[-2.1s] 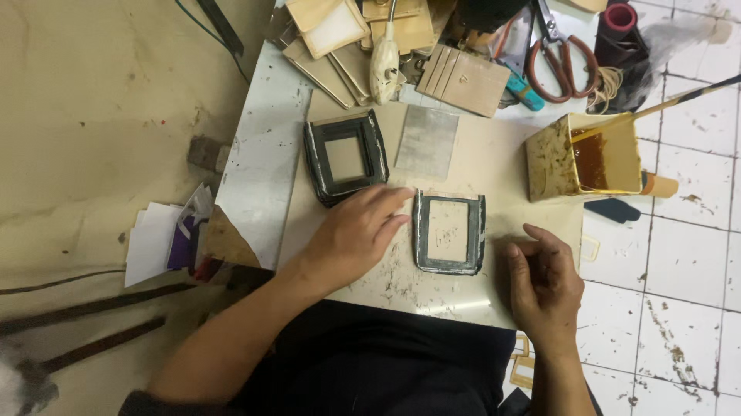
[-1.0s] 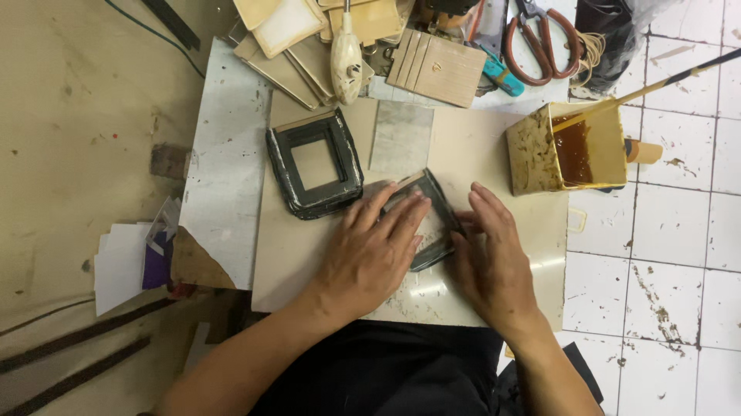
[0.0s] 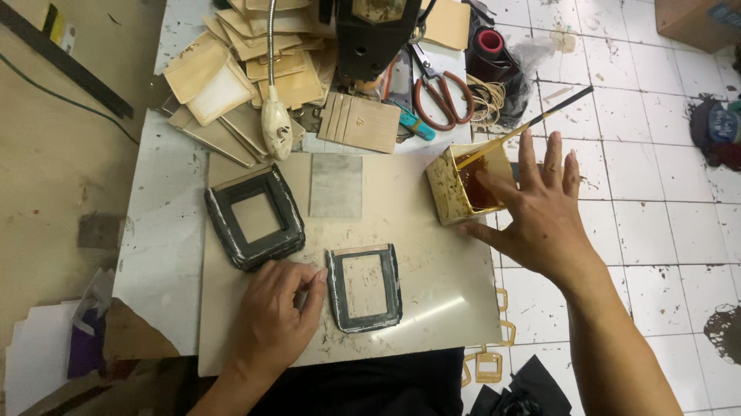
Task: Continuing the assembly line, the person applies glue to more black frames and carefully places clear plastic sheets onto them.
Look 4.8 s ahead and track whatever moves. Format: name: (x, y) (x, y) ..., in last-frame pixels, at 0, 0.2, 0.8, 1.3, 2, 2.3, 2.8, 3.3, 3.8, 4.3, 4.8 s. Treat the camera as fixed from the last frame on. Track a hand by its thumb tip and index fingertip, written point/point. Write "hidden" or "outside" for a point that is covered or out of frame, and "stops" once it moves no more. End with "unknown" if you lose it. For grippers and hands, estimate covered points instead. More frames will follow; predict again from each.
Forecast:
black rectangular frame: (365, 288) (365, 288) (365, 288) (359, 286) (361, 289) (361, 288) (362, 290) (379, 268) (396, 253) (403, 258) (416, 268)
left hand: (323, 276)/(313, 289) (320, 275)/(300, 305) (318, 278)/(313, 272) (323, 280)/(316, 279) (323, 279)/(315, 281) (322, 280)/(316, 281) (325, 285)/(315, 285) (328, 290)/(320, 293) (373, 275)/(358, 275) (376, 265)/(361, 271) (388, 283)/(383, 288)
right hand: (463, 230)/(473, 175) (458, 231)/(475, 170) (483, 231)/(484, 200) (379, 284)/(357, 262) (377, 299)/(339, 271) (364, 304)/(337, 284) (373, 334)/(341, 319) (417, 301)/(390, 303) (495, 244)/(515, 189) (472, 230)/(476, 175) (495, 232)/(496, 197)

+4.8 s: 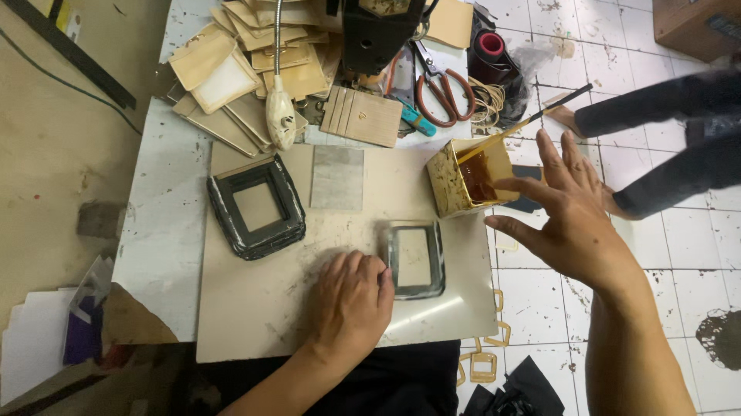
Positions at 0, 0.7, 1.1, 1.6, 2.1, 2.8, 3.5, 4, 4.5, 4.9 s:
black rectangular frame: (415, 259) (363, 279) (363, 280) (365, 279) (365, 279) (376, 287) (367, 282) (364, 280) (366, 280) (372, 282)
left hand: (386, 274)/(381, 279) (328, 264)/(330, 251) (323, 276)/(324, 256) (325, 275)/(319, 269) (325, 276)/(318, 275) (356, 248)/(369, 251) (330, 272)/(323, 252) (326, 277)/(319, 262) (327, 274)/(317, 272) (338, 283)/(330, 281)
right hand: (493, 225)/(495, 190) (384, 291)/(361, 274) (370, 290)/(338, 265) (372, 306)/(347, 292) (377, 320)/(355, 308) (465, 226)/(471, 167) (498, 235)/(500, 206) (378, 278)/(341, 258) (372, 307)/(345, 283) (384, 334)/(352, 315)

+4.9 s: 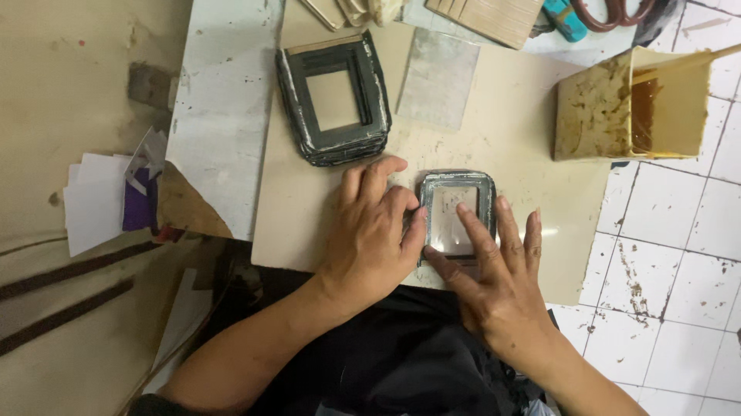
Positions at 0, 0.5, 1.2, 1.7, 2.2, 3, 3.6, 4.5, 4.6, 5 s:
black rectangular frame: (456, 220) (484, 263) (455, 232) (447, 228) (445, 226) (447, 228) (444, 261) (425, 232) stops
yellow glue container with brush: (631, 106) (631, 106) (631, 106) (631, 106) (631, 106) (631, 106) (631, 106) (631, 106) (631, 106) (601, 109)
left hand: (420, 213)/(410, 209) (458, 234)/(460, 242) (407, 196)/(415, 168) (406, 200)/(414, 178) (410, 199)/(420, 171) (409, 200)/(422, 178) (441, 239)/(454, 238) (568, 164)/(619, 76) (598, 193)/(630, 28) (574, 169)/(614, 51)
right hand: (456, 278)/(427, 252) (654, 199)/(715, 155) (659, 182)/(673, 138) (466, 240)/(440, 212) (459, 237)/(423, 200) (440, 264)/(409, 240) (573, 242)/(559, 228) (551, 232)/(555, 207) (550, 231)/(556, 206) (615, 240)/(672, 209)

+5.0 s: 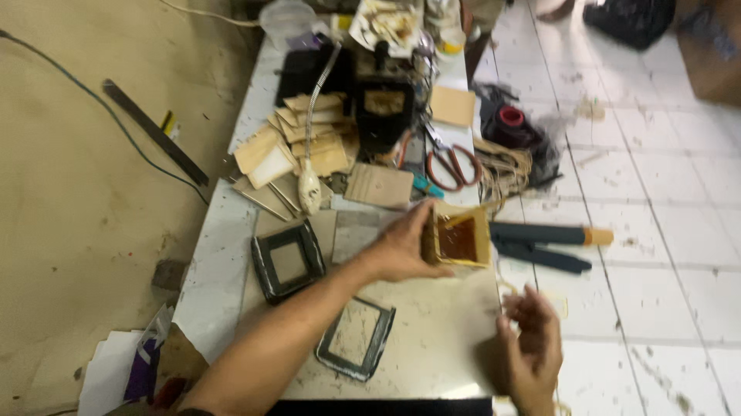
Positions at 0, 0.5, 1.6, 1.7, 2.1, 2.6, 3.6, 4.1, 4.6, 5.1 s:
yellow glue container with brush: (456, 237) (433, 236) (446, 236) stops
glue-stained white pad: (386, 25) (386, 25) (324, 108) (379, 220) (333, 311) (299, 269) outside (379, 40) hidden hidden
left hand: (450, 276)/(444, 206) (431, 275)/(420, 203) (289, 153)/(290, 161) (343, 250)/(341, 251) (296, 276)/(351, 248) (268, 240)/(322, 220) outside (354, 38)/(346, 59) (319, 130)/(309, 126) (336, 355)/(331, 360)
right hand: (503, 323)/(529, 291) (462, 302)/(496, 255) (473, 305)/(508, 270) (442, 305)/(493, 258) (348, 320)/(355, 274) (291, 292)/(301, 279) (428, 335)/(436, 345) (441, 325)/(435, 316) (437, 327)/(441, 309) (398, 323)/(411, 286)

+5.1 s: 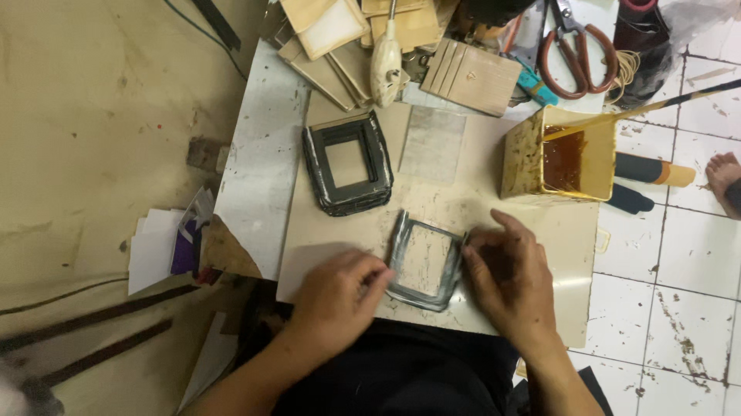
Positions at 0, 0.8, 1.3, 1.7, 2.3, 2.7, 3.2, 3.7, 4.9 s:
black rectangular frame: (427, 263) (433, 267) (435, 264) (440, 260) (450, 272) (441, 266) (440, 270) stops
left hand: (392, 275)/(383, 279) (395, 269)/(389, 271) (402, 249)/(397, 247) (405, 254)/(395, 246) (415, 297)/(403, 307) (408, 296)/(396, 304) (406, 275)/(393, 251) (397, 235)/(402, 211) (431, 176)/(433, 132)
right hand: (468, 253)/(495, 214) (468, 238)/(492, 196) (470, 236)/(496, 200) (476, 237)/(506, 199) (490, 260)/(523, 223) (483, 248)/(509, 212) (487, 251)/(513, 218) (504, 250)/(526, 217) (516, 249)/(527, 223)

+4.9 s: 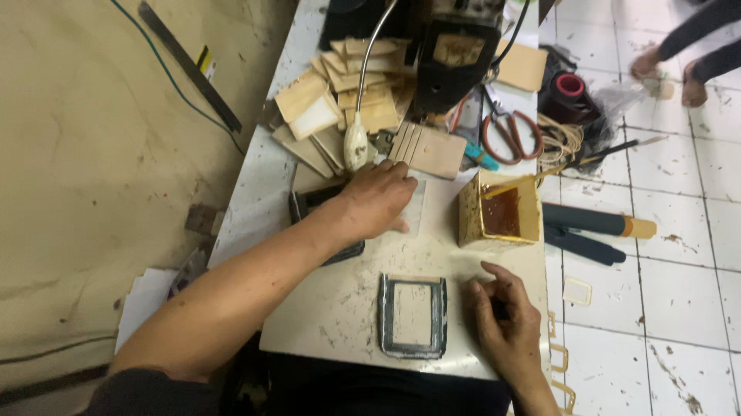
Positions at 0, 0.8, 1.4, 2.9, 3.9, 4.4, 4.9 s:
clear plastic sheet: (403, 208) (402, 205) (402, 207) (415, 264) (420, 323) (414, 358) (415, 313)
left hand: (403, 231)/(402, 194) (385, 213)/(385, 221) (385, 219)/(385, 226) (400, 249)/(408, 244) (398, 323)/(396, 336) (395, 361)/(380, 376) (394, 319)/(374, 340)
right hand: (477, 289)/(483, 266) (475, 291)/(482, 267) (474, 290)/(481, 268) (448, 284)/(503, 236) (450, 334)/(490, 283) (444, 372)/(476, 331) (440, 326)/(468, 285)

